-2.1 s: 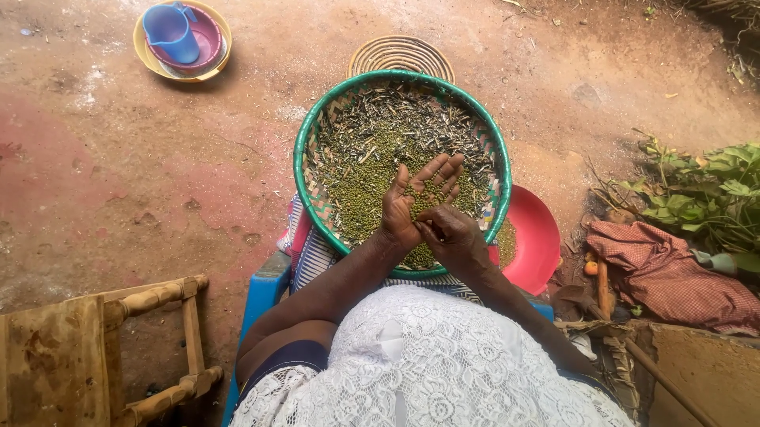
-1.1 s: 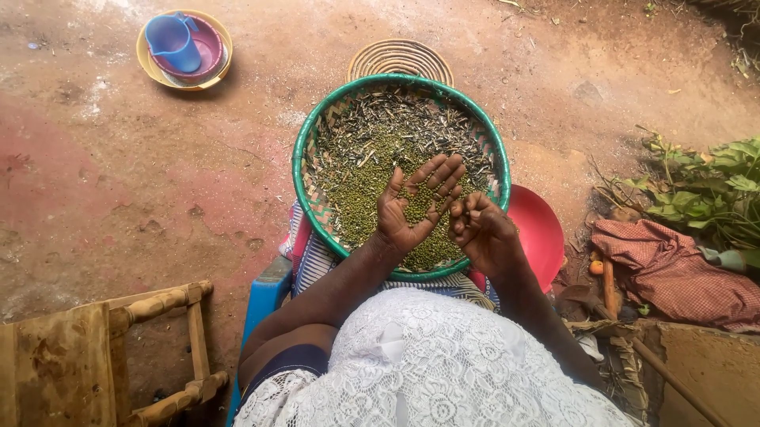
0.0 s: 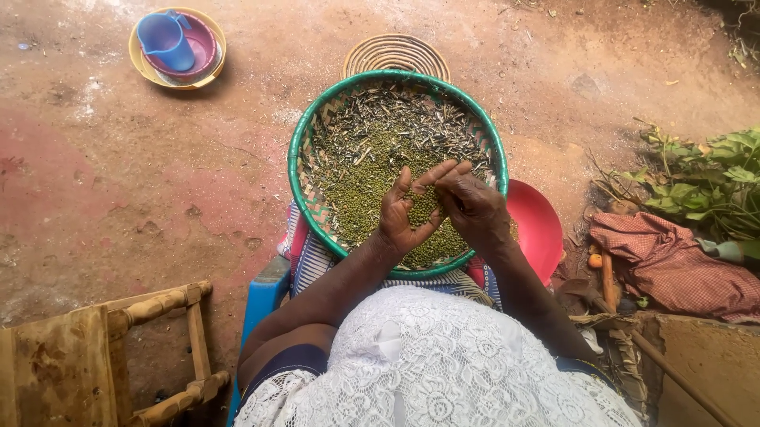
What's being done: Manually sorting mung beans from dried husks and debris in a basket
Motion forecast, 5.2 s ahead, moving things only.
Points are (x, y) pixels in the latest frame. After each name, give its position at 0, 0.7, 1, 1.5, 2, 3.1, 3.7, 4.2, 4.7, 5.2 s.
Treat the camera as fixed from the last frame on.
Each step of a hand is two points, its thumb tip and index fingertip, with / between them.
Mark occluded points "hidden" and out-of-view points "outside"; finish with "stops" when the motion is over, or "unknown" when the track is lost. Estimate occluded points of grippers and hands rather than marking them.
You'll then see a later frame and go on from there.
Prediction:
handful of green mung beans: (422, 206) (413, 199) (417, 198) (442, 219) (442, 212) (553, 226) hidden hidden hidden hidden
handful of green mung beans: hidden hidden hidden hidden hidden hidden hidden hidden (441, 218) (462, 192)
left hand: (399, 167)/(450, 161) (394, 162)/(436, 152) (408, 170)/(437, 155) (431, 192)/(461, 169) (381, 177)/(393, 146) (404, 171)/(407, 156) (399, 172)/(403, 157) (402, 171)/(409, 159) (407, 170)/(414, 161) (403, 176)/(429, 165)
right hand: (438, 189)/(434, 183) (625, 129)/(656, 133) (494, 165)/(516, 129) (459, 196)/(441, 184) (469, 194)/(439, 180) (569, 214)/(582, 200) (435, 241)/(435, 236) (409, 267)/(414, 255) (443, 201)/(434, 200) (515, 180)/(466, 162)

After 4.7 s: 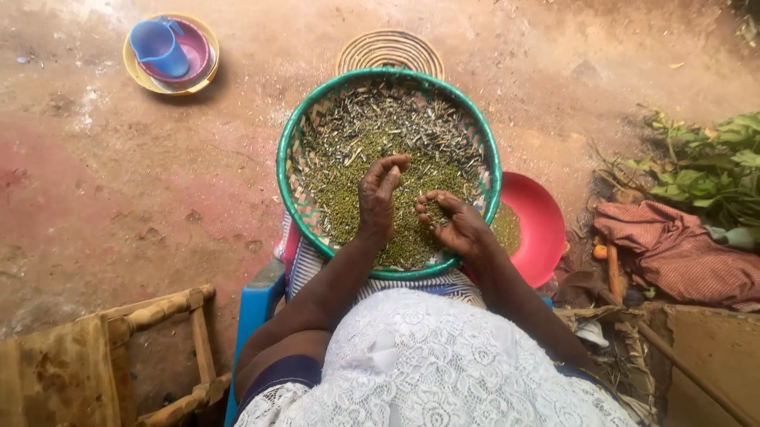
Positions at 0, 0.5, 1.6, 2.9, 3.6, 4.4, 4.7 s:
handful of green mung beans: (437, 213) (453, 186) (407, 187) (414, 196) stops
left hand: (397, 166)/(405, 156) (394, 173)/(420, 160) (393, 170)/(411, 146) (383, 169)/(423, 148) stops
right hand: (438, 196)/(429, 195) (506, 173)/(456, 156) (450, 179)/(425, 165) (442, 190)/(440, 160) (425, 198)/(421, 195) (449, 188)/(449, 187) (426, 204)/(424, 195)

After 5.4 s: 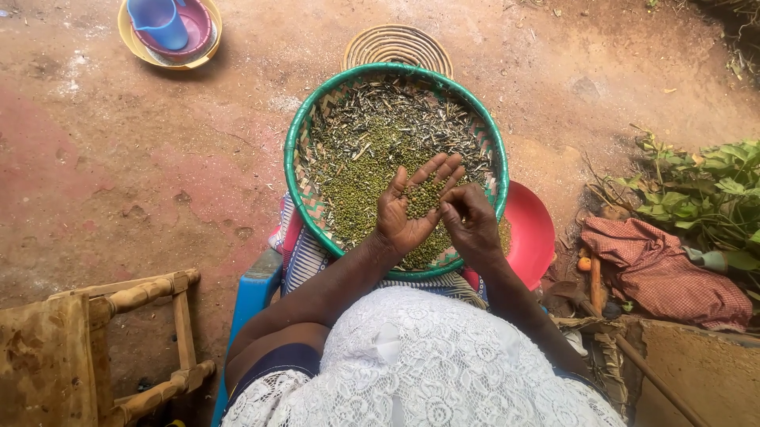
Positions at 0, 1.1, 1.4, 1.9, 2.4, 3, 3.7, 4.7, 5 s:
left hand: (398, 166)/(442, 153) (410, 170)/(460, 169) (410, 170)/(460, 170) (401, 167)/(453, 158) (407, 169)/(456, 164) (427, 180)/(456, 166) (389, 163)/(460, 167) (384, 165)/(459, 167) (381, 165)/(452, 160)
right hand: (444, 201)/(443, 201) (446, 197)/(437, 188) (448, 195)/(446, 193) (445, 215)/(432, 194) (440, 194)/(434, 184) (440, 195)/(436, 188) (423, 205)/(418, 190) (501, 181)/(490, 180) outside

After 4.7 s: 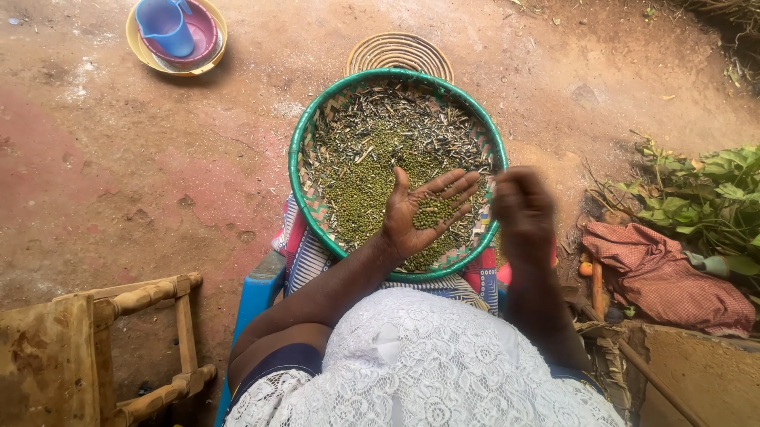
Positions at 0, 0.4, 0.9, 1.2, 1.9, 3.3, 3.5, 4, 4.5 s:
handful of green mung beans: (433, 210) (430, 207) (428, 207) (424, 201) (434, 207) (426, 201) (424, 202) (437, 212) (499, 207)
left hand: (387, 168)/(461, 170) (384, 168)/(454, 163) (380, 168)/(451, 161) (375, 168)/(440, 152) (397, 203)/(416, 146) (401, 173)/(438, 157) (397, 175)/(437, 159) (397, 190)/(438, 147) (397, 170)/(416, 150)
right hand: (503, 182)/(492, 182) outside (476, 159)/(486, 132) (471, 188)/(459, 176) (461, 191)/(434, 172) (511, 198)/(483, 157) (477, 192)/(456, 175) (461, 194)/(435, 176) (527, 195)/(506, 177)

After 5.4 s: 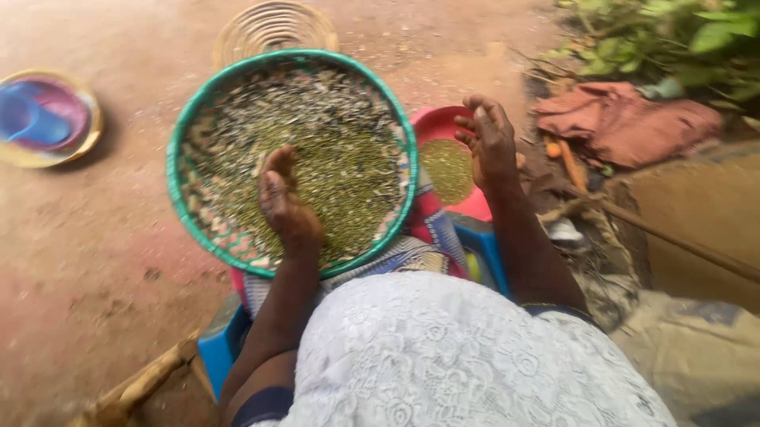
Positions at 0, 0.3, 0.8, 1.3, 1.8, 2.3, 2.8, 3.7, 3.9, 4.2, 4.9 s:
handful of green mung beans: hidden hidden hidden (349, 206) (330, 174) (306, 186) (285, 187) (322, 180) (324, 176) (315, 179) (308, 193)
left hand: (267, 175)/(276, 150) (245, 174)/(252, 152) (247, 171)/(258, 152) (256, 167)/(268, 151) (292, 173)/(310, 158) (272, 177)/(287, 147) (252, 183)/(270, 145) (278, 173)/(291, 152) (285, 172)/(305, 146) (271, 178)/(294, 146) (260, 183)/(289, 145)
right hand: (480, 111)/(474, 99) (367, 177)/(358, 174) (340, 240)/(339, 229) (340, 197)/(332, 197) (365, 140)/(320, 145) (359, 165)/(294, 133) (340, 160)/(312, 152) (352, 147)/(308, 143) (366, 148)/(317, 137) (368, 151)/(311, 134) (349, 173)/(297, 137)

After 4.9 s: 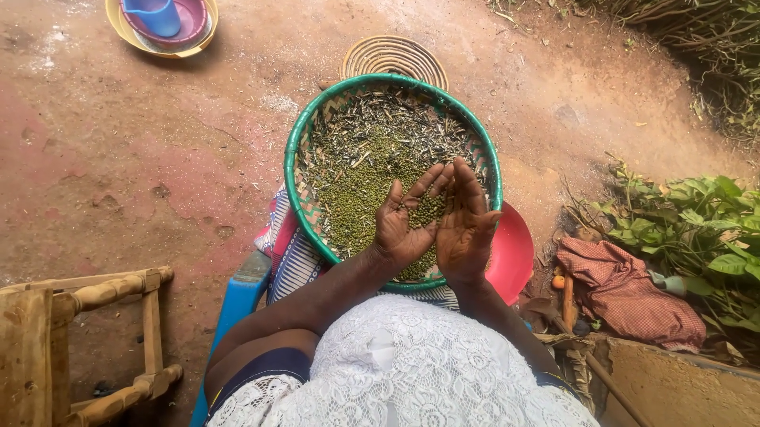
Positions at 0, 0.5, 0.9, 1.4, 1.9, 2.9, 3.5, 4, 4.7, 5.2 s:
left hand: (391, 180)/(437, 165) (403, 179)/(446, 167) (405, 178)/(448, 168) (407, 177)/(452, 173) (411, 176)/(456, 180) (398, 174)/(441, 162) (397, 174)/(441, 162) (399, 174)/(444, 166) stops
right hand: (504, 217)/(465, 165) (432, 211)/(428, 203) (428, 207)/(426, 205) (445, 205)/(440, 193) (427, 210)/(419, 205) (433, 210)/(432, 201) (430, 214)/(428, 206) (430, 215)/(425, 215) (428, 213)/(426, 210) (485, 200)/(483, 196)

